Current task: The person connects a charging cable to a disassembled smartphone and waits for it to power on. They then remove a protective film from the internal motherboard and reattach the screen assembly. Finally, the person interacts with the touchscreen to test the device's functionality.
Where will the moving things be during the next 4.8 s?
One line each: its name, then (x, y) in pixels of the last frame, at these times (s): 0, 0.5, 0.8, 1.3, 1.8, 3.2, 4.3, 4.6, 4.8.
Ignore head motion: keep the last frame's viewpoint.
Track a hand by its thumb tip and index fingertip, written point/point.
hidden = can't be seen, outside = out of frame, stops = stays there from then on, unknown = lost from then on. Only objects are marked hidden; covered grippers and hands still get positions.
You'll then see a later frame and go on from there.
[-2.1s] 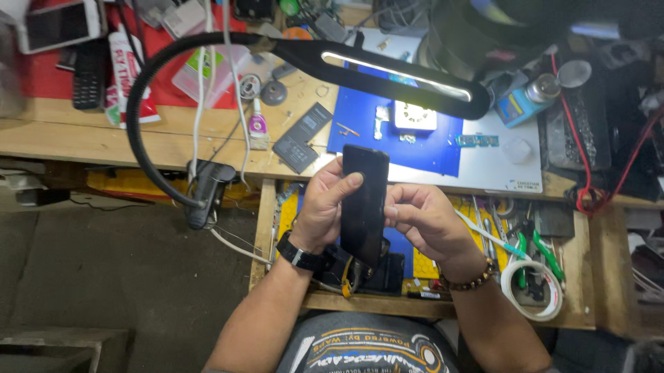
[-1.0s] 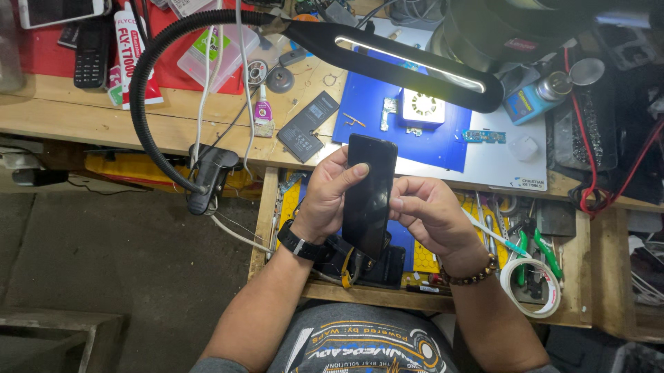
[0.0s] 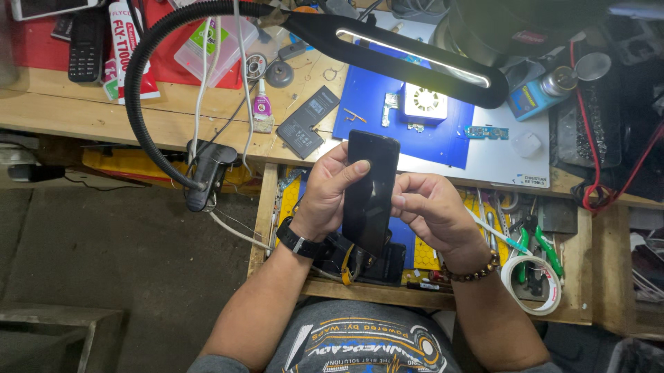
black Tecno smartphone: (370, 191) (368, 182) (370, 184) (373, 180) (370, 183) (369, 184) (356, 181) stops
left hand: (364, 162)/(370, 148) (364, 157)/(364, 146) (367, 158)/(368, 144) (380, 157)/(378, 142) (375, 155)/(377, 139) (336, 158)/(380, 144) (325, 150)/(376, 144) stops
right hand: (399, 197)/(392, 197) (386, 197)/(382, 184) (378, 199)/(376, 191) (381, 197)/(380, 189) (378, 201)/(377, 190) (381, 194)/(381, 183) (451, 230)/(443, 234) (430, 257)/(435, 258) (418, 261)/(428, 257)

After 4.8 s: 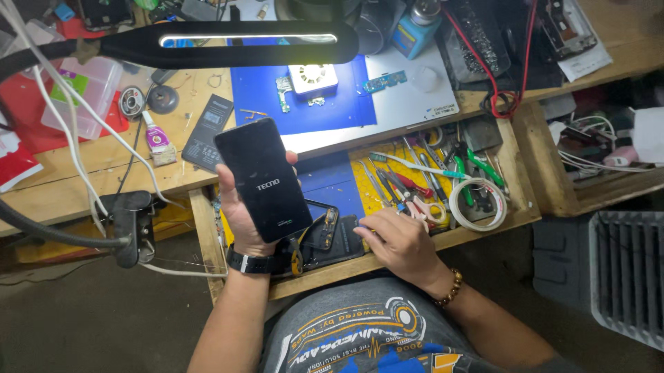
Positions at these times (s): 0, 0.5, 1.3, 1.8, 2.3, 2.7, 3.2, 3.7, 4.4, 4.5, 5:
black Tecno smartphone: (264, 179) (268, 181) (273, 181) stops
left hand: (215, 166)/(269, 137) (219, 168)/(272, 139) (226, 167)/(280, 144) stops

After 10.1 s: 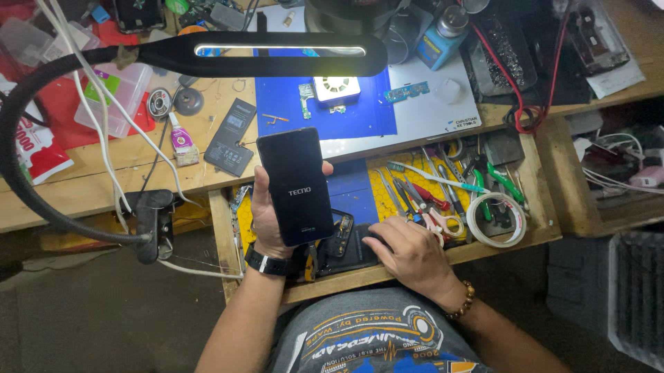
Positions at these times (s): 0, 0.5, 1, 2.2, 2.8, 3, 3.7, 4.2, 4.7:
right hand: (368, 242)/(374, 231) (367, 242)/(375, 231) (366, 243)/(374, 232) (366, 243)/(373, 231) (364, 244)/(371, 232) (363, 245)/(371, 234) (368, 243)/(373, 240) (356, 234)/(369, 233) (323, 253)/(317, 209)

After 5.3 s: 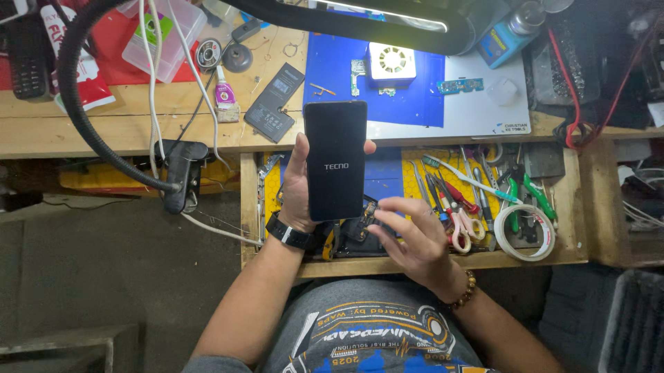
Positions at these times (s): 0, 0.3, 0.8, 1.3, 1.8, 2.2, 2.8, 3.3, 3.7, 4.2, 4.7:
right hand: (370, 229)/(381, 221) (369, 233)/(378, 227) (358, 246)/(370, 240) stops

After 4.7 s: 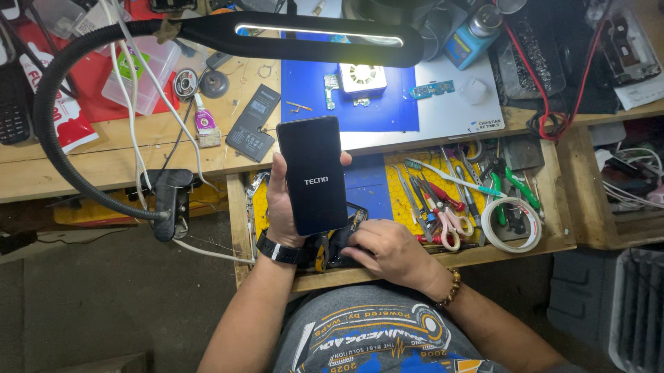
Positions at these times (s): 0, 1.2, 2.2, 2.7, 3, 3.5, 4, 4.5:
right hand: (344, 255)/(357, 248) (344, 255)/(356, 248) (345, 254)/(355, 247) (345, 254)/(357, 248) (345, 254)/(357, 248) (345, 254)/(357, 248) (345, 254)/(354, 247) (358, 239)/(354, 233)

